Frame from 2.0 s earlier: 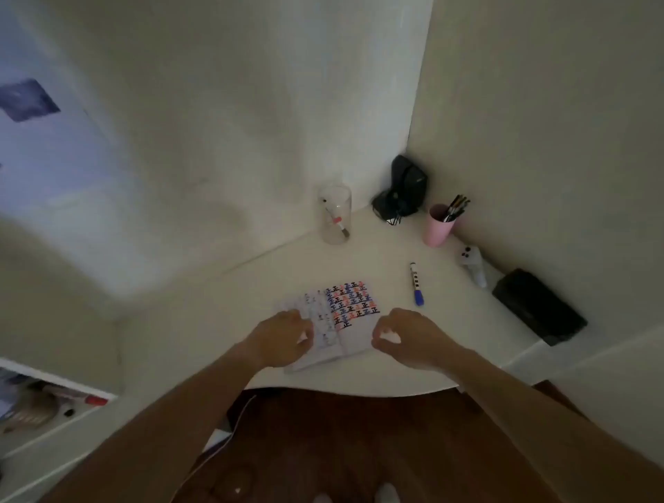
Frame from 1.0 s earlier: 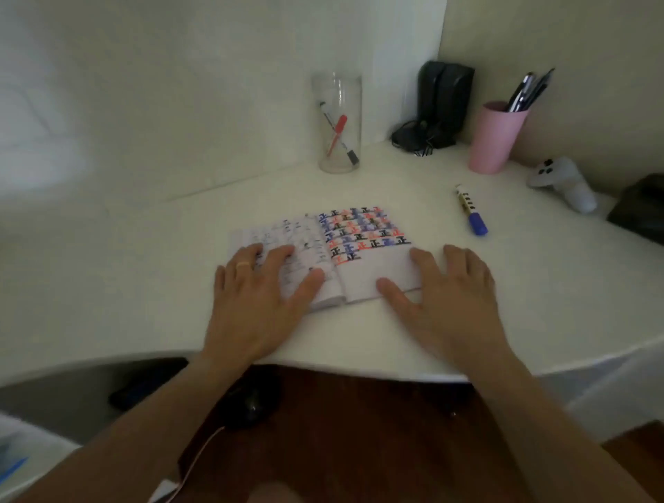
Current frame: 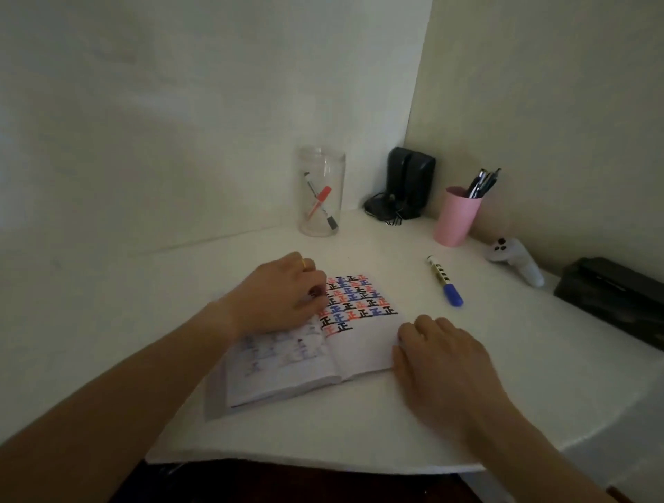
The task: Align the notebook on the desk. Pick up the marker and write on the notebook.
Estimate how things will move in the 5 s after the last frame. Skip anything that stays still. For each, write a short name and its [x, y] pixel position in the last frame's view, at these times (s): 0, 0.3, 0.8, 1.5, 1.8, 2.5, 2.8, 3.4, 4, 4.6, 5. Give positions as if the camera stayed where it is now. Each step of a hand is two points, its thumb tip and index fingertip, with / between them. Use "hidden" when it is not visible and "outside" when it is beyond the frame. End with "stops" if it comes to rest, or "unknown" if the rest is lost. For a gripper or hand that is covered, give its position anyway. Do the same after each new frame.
blue whiteboard marker: [444, 280] [421, 273] [380, 260] [361, 260] [362, 257] [369, 254] [394, 253] [390, 275] [392, 295] stops
blue marker cap: [452, 295] [429, 290] [388, 281] [327, 269] [334, 275] [345, 273] [321, 272] [326, 299] stops
left hand: [328, 297]/[320, 293] [330, 297]/[327, 293] [334, 298]/[332, 292] [339, 282]/[333, 261] [344, 274]/[330, 275] [356, 263]/[334, 291] [334, 270]/[318, 284] [336, 304]/[324, 295] stops
right hand: [391, 342]/[397, 338] [389, 264]/[387, 255] [391, 277]/[368, 261] [360, 266]/[361, 256] [359, 255]/[342, 262] [366, 246]/[358, 273] [384, 252]/[376, 257] [362, 288]/[363, 290] [362, 307]/[361, 308] stops

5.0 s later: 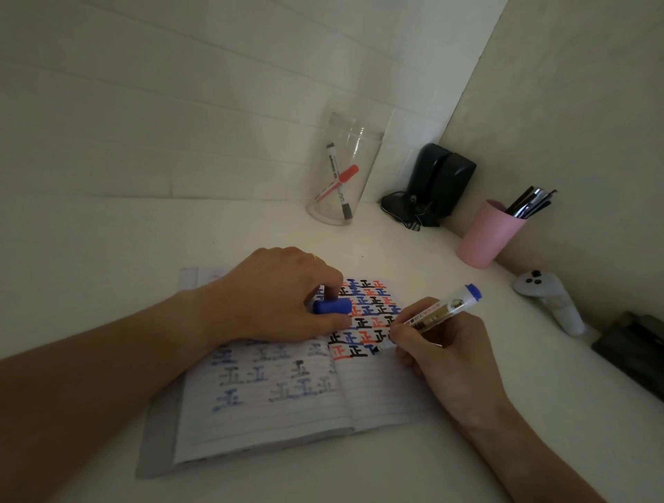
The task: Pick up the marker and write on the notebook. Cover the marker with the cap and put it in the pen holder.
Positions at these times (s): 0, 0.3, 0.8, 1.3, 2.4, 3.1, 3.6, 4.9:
blue whiteboard marker: [432, 316] [431, 318] [428, 320] [438, 316] [412, 255] [388, 260] [393, 260] [363, 127]
blue marker cap: [332, 306] [333, 306] [332, 305] [332, 306] [322, 257] [338, 256] [340, 253] [352, 152]
left hand: [356, 320]/[333, 302] [357, 319]/[332, 302] [356, 319]/[335, 301] [357, 317]/[334, 302] [333, 265]/[330, 252] [347, 259]/[342, 268] [339, 230]/[312, 275] [273, 217]/[256, 230]
right hand: [393, 328]/[393, 333] [388, 327]/[390, 331] [386, 334]/[385, 339] [398, 330]/[400, 335] [406, 255]/[396, 250] [400, 258]/[377, 260] [397, 259]/[375, 248] [381, 106]/[376, 89]

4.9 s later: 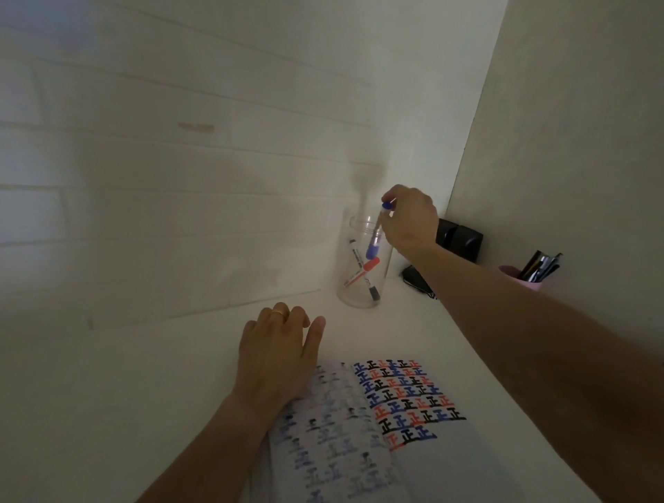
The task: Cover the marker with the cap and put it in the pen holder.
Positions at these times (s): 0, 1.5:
blue whiteboard marker: [379, 230] [406, 291]
blue marker cap: [372, 251] [397, 311]
left hand: [319, 323]/[305, 332] [337, 456]/[324, 422]
right hand: [391, 213]/[385, 200] [459, 460]/[466, 447]

